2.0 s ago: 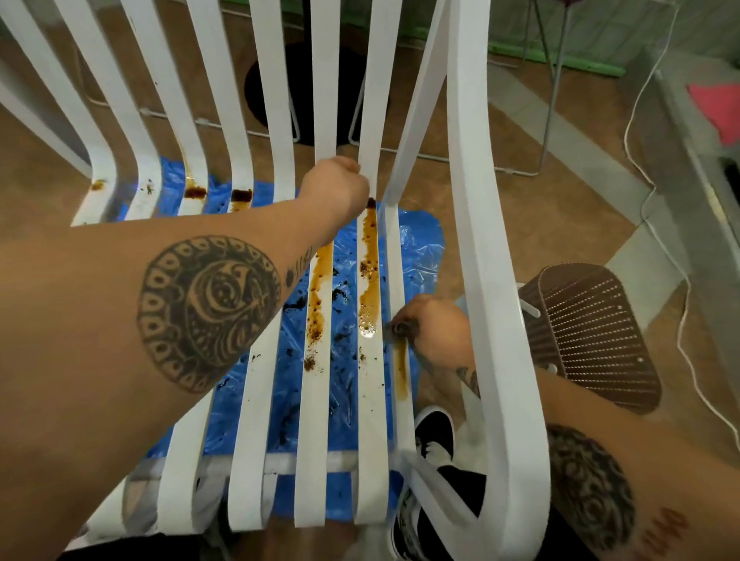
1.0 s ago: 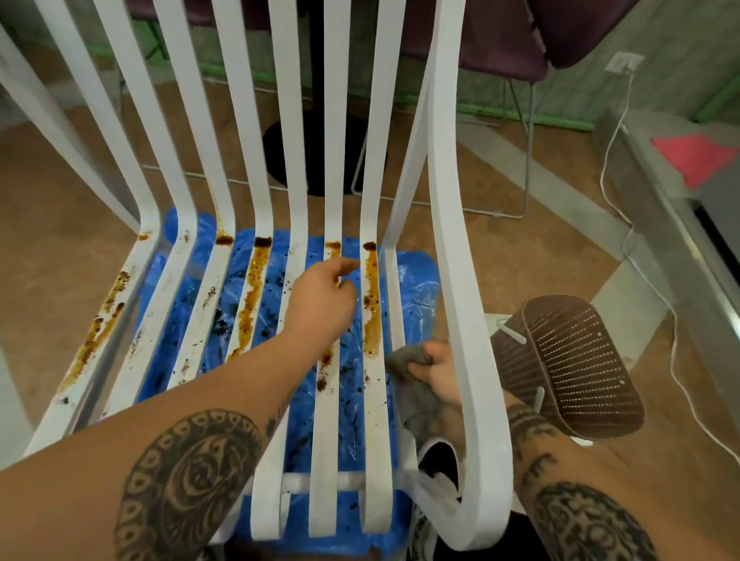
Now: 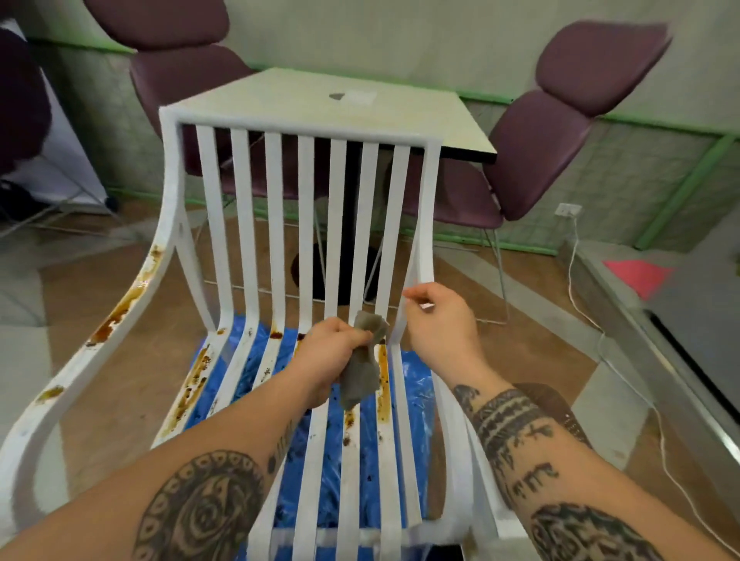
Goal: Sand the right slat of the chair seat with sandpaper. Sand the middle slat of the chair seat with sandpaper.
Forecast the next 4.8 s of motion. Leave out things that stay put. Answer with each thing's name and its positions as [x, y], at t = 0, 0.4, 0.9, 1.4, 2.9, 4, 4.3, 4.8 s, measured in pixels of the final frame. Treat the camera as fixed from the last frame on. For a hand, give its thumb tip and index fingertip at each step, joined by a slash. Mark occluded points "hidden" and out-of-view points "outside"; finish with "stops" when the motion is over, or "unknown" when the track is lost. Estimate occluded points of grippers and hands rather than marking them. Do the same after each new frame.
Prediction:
grey cloth: [362, 361] [321, 338] [331, 328] [303, 379] [353, 327] [399, 337] [379, 336] [383, 341]
left hand: [369, 335]/[358, 341] [337, 307]/[331, 317] [319, 277]/[321, 273] [295, 294]/[301, 296] [337, 323]/[337, 315] [350, 317]/[347, 319] [354, 316]/[346, 319] [349, 321]/[346, 323]
right hand: [414, 296]/[409, 286] [345, 271]/[345, 293] [367, 228]/[389, 284] [322, 360]/[320, 346] [377, 309]/[378, 316] [403, 327]/[404, 327] [376, 324]/[386, 332] [378, 329]/[387, 337]

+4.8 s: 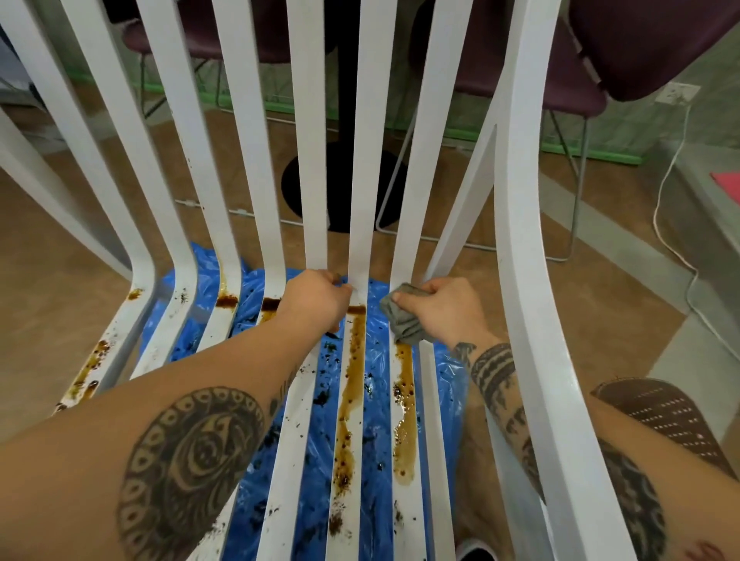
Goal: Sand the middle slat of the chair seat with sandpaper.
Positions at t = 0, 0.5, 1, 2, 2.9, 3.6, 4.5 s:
grey cloth: [406, 315] [411, 320] [423, 353] [420, 439] [406, 537] outside [692, 361]
left hand: [348, 280]/[343, 281] [348, 294]/[338, 285] [338, 303]/[334, 291] [332, 381]/[338, 351] [320, 431]/[340, 359] [319, 443]/[333, 368] [298, 429]/[330, 365]
right hand: [397, 295]/[412, 308] [403, 299]/[418, 297] [420, 335]/[421, 325] [427, 420]/[414, 411] [404, 526]/[396, 498] outside [724, 339]/[689, 302]

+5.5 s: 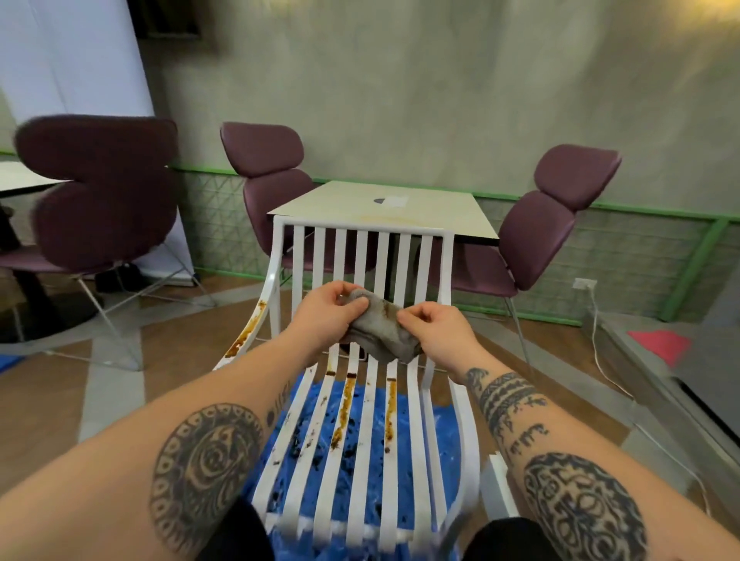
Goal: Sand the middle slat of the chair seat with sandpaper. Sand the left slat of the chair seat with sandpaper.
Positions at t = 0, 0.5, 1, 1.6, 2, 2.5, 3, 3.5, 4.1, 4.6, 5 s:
grey cloth: [380, 327] [373, 346] [385, 379] [392, 369] [394, 381] [390, 395] [384, 407] [387, 406] [391, 410] [391, 423] [388, 406]
left hand: [366, 299]/[366, 294] [368, 328]/[359, 329] [379, 352]/[382, 363] [374, 378]/[369, 371] [363, 389]/[362, 379] [361, 394]/[363, 387] [362, 393]/[360, 383] [360, 399]/[363, 388] [354, 408]/[361, 399] [370, 407]/[369, 398] [375, 389]/[371, 397]
right hand: [399, 310]/[397, 320] [371, 350]/[376, 331] [393, 369]/[384, 371] [398, 370]/[394, 365] [406, 373]/[398, 376] [403, 391]/[390, 391] [396, 406]/[382, 406] [396, 408]/[386, 404] [405, 407]/[398, 408] [387, 414]/[385, 419] [373, 388]/[376, 397]

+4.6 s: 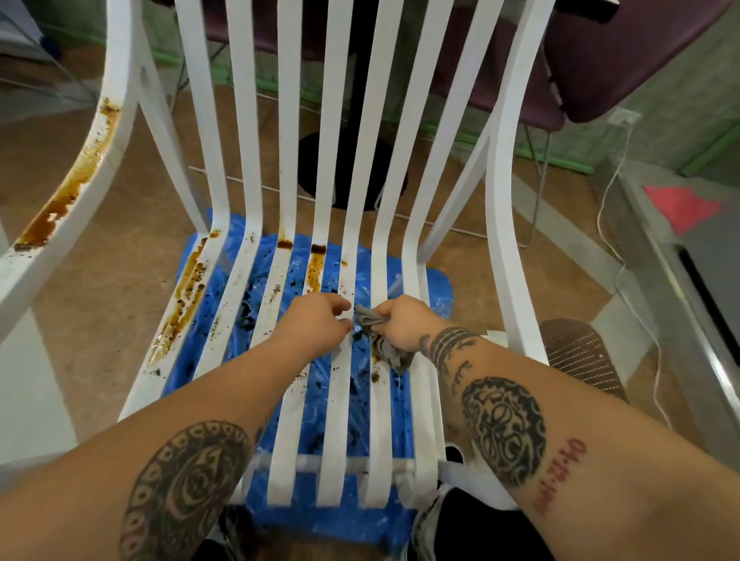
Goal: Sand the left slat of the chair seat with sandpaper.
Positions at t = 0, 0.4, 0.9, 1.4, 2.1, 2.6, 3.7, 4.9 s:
grey cloth: [382, 335] [381, 320] [376, 322] [379, 331] [365, 357] [372, 397] [387, 440] [429, 409]
left hand: [350, 316]/[349, 296] [360, 290]/[353, 300] [372, 319]/[371, 305] [368, 326]/[372, 323] [327, 344]/[326, 350] [323, 354]/[320, 363] [322, 374]/[326, 381] [307, 261]/[402, 295]
right hand: [376, 324]/[372, 326] [360, 299]/[361, 300] [381, 317]/[375, 315] [382, 324]/[384, 329] [379, 362]/[372, 348] [388, 398]/[383, 398] [404, 426]/[419, 448] [497, 324]/[465, 348]

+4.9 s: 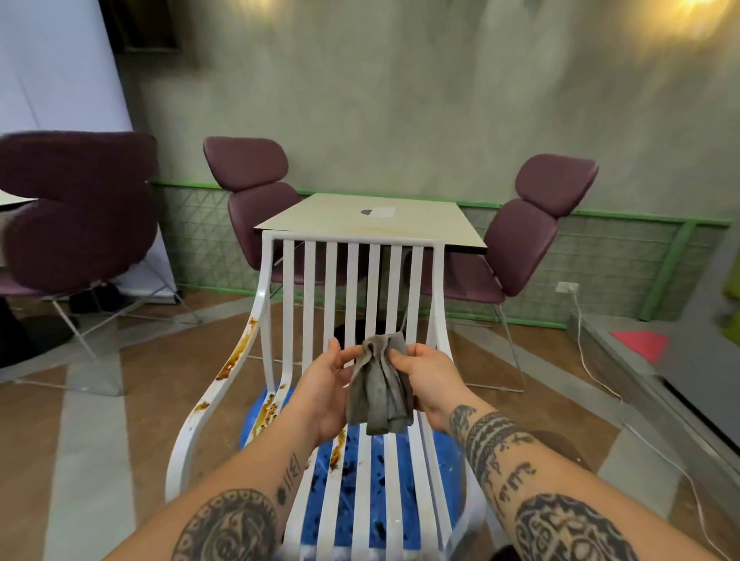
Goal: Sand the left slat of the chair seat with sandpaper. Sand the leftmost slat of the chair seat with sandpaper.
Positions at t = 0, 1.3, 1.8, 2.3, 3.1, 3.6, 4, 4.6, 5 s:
grey cloth: [379, 384] [379, 376] [378, 365] [373, 372] [364, 382] [343, 394] [357, 377] [363, 382] [373, 388]
left hand: [344, 341]/[370, 356] [376, 361]/[372, 359] [350, 345]/[359, 345] [357, 335]/[364, 356] [364, 376]/[361, 376] [343, 389]/[337, 388] [360, 379]/[361, 378] [357, 381]/[358, 382] [366, 388]/[371, 390]
right hand: [388, 351]/[384, 361] [384, 339]/[385, 346] [405, 333]/[391, 342] [383, 345]/[372, 356] [372, 365]/[371, 370] [377, 386]/[381, 391] [385, 402]/[392, 396] stops

